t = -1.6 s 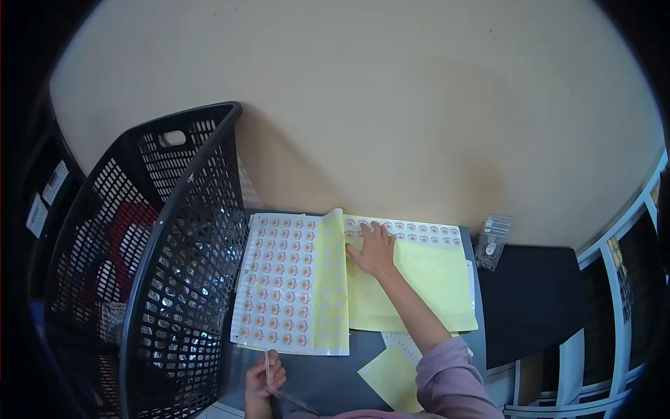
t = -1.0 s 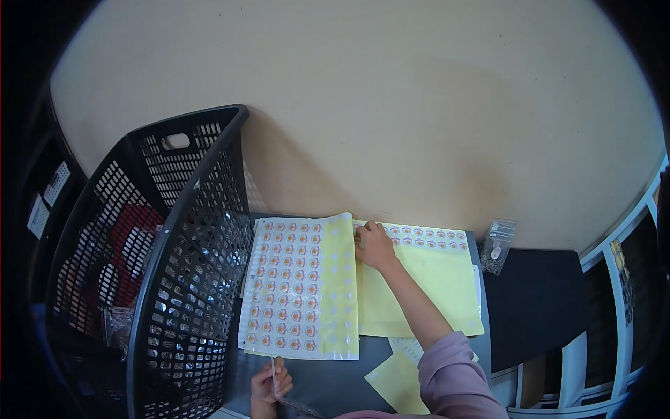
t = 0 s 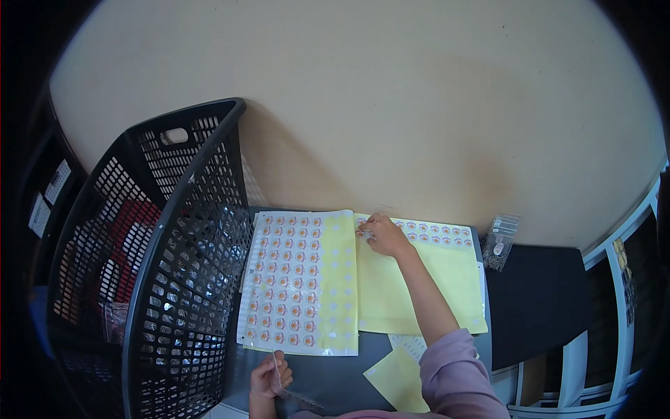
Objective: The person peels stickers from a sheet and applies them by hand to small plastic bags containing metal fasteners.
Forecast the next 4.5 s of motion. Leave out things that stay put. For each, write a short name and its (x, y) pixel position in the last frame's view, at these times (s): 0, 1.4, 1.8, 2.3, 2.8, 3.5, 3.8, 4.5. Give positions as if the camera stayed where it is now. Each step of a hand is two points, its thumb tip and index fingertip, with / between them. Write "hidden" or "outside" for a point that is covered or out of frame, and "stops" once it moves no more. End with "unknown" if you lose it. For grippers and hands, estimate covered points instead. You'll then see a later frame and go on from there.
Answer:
clear zip bag of metal fasteners: (292, 394) (325, 383) stops
left hand: (267, 361)/(275, 364) (348, 285)/(345, 268) (365, 242)/(362, 235) (364, 234)/(361, 233) (360, 231)/(357, 230) (355, 225)/(352, 226) (354, 224)/(351, 224) (353, 221)/(349, 221)
right hand: (370, 240)/(361, 232) (375, 242)/(374, 233) (376, 245)/(375, 239) stops

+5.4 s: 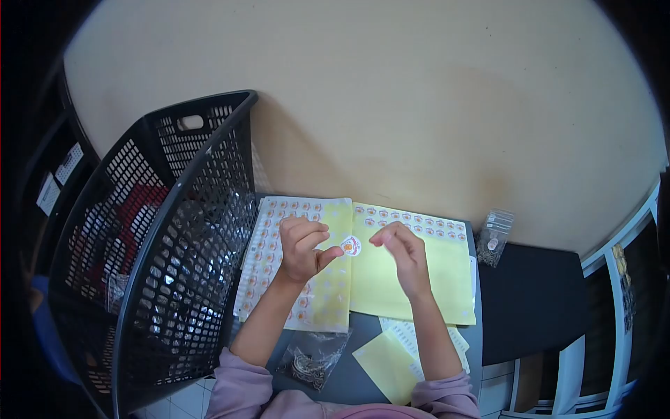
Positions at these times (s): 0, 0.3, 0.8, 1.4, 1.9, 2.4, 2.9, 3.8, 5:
clear zip bag of metal fasteners: (313, 358) (313, 358) (313, 360) (346, 331) (360, 335) (359, 331) (377, 332) (437, 339) (490, 249)
round white and orange sticker: (351, 246) (343, 300) (338, 353) (346, 343) (357, 340) (358, 333) (377, 338) (452, 348) (497, 250)
left hand: (348, 253)/(325, 236) (346, 299)/(318, 285) (296, 347)/(279, 333) (321, 323)/(337, 329) (338, 324)/(356, 326) (353, 331)/(359, 324) (373, 340)/(374, 328) (439, 344)/(434, 342) (305, 346)/(292, 334)
right hand: (383, 234)/(374, 239) (360, 295)/(364, 294) (353, 350)/(354, 349) (360, 339)/(363, 336) (368, 333)/(372, 331) (367, 335)/(373, 329) (384, 336)/(409, 308) (442, 355)/(460, 323) (487, 268)/(498, 262)

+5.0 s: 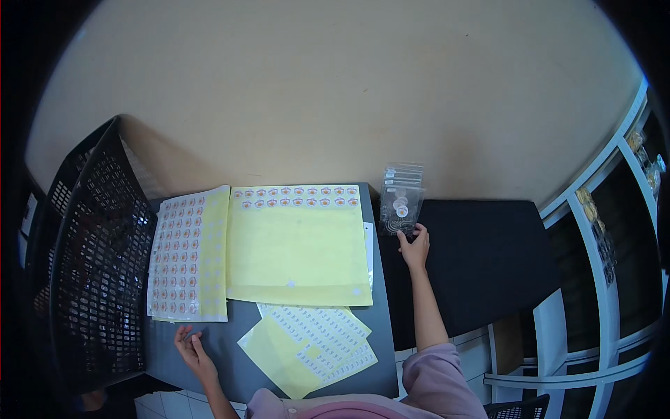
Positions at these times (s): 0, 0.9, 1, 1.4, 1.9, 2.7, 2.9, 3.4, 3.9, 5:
clear zip bag of metal fasteners: (400, 211) (373, 225) stops
clear zip bag of metal fasteners: hidden hidden hidden hidden hidden (60, 283) hidden (114, 341) (172, 333) (175, 321)
round white and orange sticker: (402, 211) (374, 223) stops
left hand: (192, 337)/(182, 326) (195, 350)/(189, 340) (195, 364)/(186, 352) (186, 395)/(168, 372) (165, 388)/(155, 366) (162, 386)/(151, 365) (173, 391)/(162, 369) (173, 379)/(159, 354) (171, 315)/(166, 310) (175, 310)/(169, 307)
right hand: (400, 233)/(416, 225) (343, 213)/(351, 191) (229, 200)/(230, 167) unknown

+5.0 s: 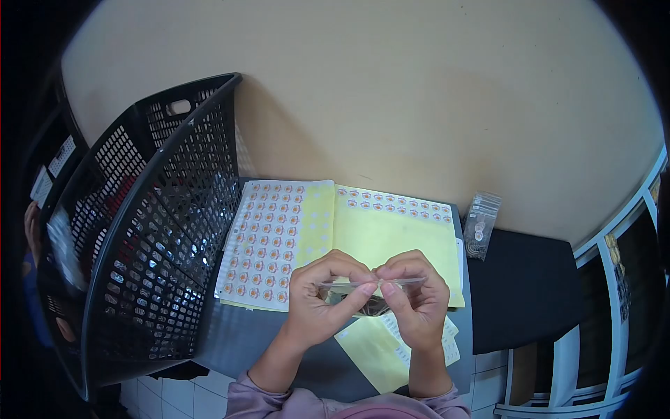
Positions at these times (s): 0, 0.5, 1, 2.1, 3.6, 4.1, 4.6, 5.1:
clear zip bag of metal fasteners: (370, 299) (368, 297) (370, 300) (370, 290) (335, 344) (351, 349) (363, 345) (385, 322)
small white label: hidden hidden hidden hidden hidden (400, 350) (405, 352) (373, 291)
left hand: (371, 286)/(366, 282) (370, 284)/(363, 281) (368, 285)/(347, 242) (351, 272)/(329, 229) (366, 310)/(381, 298) (381, 323)/(393, 316) (372, 301)/(384, 300) (371, 300)/(379, 288)
right hand: (380, 288)/(386, 275) (380, 284)/(384, 275) (377, 287)/(383, 283) (398, 272)/(395, 267) (394, 355)/(416, 332) (395, 352)/(407, 340) (406, 353)/(410, 350) (404, 327)/(429, 309)

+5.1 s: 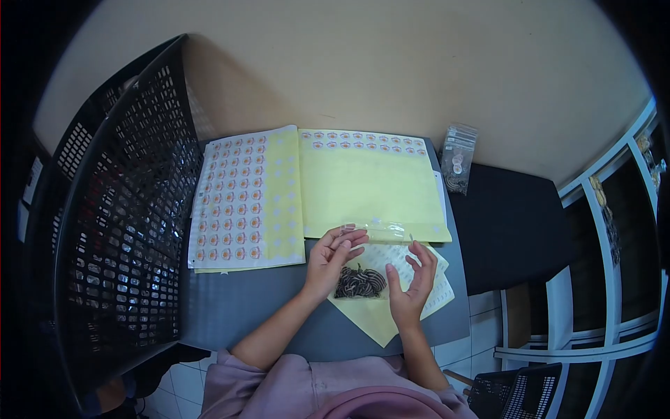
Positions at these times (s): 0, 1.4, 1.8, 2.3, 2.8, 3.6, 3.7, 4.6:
clear zip bag of metal fasteners: (366, 264) (363, 253) (357, 262) stops
small white label: (349, 230) (342, 237) (337, 241) hidden hidden hidden hidden hidden
left hand: (347, 240)/(355, 226) (340, 241)/(345, 225) (342, 241)/(341, 226) (339, 232)/(342, 224) (345, 234)/(348, 227) stops
right hand: (388, 266)/(412, 243) (350, 240)/(366, 231) (363, 240)/(380, 231) (349, 162)/(349, 150) (322, 145)/(318, 141) (317, 139)/(318, 140) (317, 138)/(317, 138) (315, 130)/(317, 132)

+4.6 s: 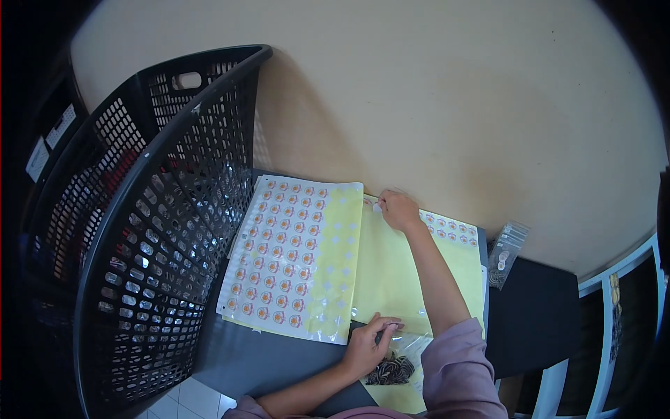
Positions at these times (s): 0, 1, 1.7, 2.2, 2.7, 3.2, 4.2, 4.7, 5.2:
clear zip bag of metal fasteners: (396, 357) (394, 359) (399, 345) (404, 343) (398, 330) (397, 326) (407, 343) stops
round white and orange sticker: (377, 207) (379, 203) (429, 324) (428, 337) (431, 351) (417, 352) (412, 346) stops
small white label: hidden hidden (387, 316) (387, 315) (377, 302) (378, 300) (397, 314) stops
left hand: (393, 326)/(397, 323) (392, 327)/(396, 322) (383, 314)/(390, 308) (405, 350)/(400, 310) (403, 343)/(396, 311) (405, 344)/(398, 312) (409, 357)/(416, 333) (406, 351)/(412, 328) (404, 355)/(412, 331)
right hand: (383, 201)/(383, 202) (384, 197)/(386, 196) (439, 327)/(440, 326) (436, 341)/(433, 336) (442, 350)/(430, 341) (420, 352)/(433, 330) (422, 349)/(422, 346) (417, 357)/(414, 348) (414, 359)/(413, 344)

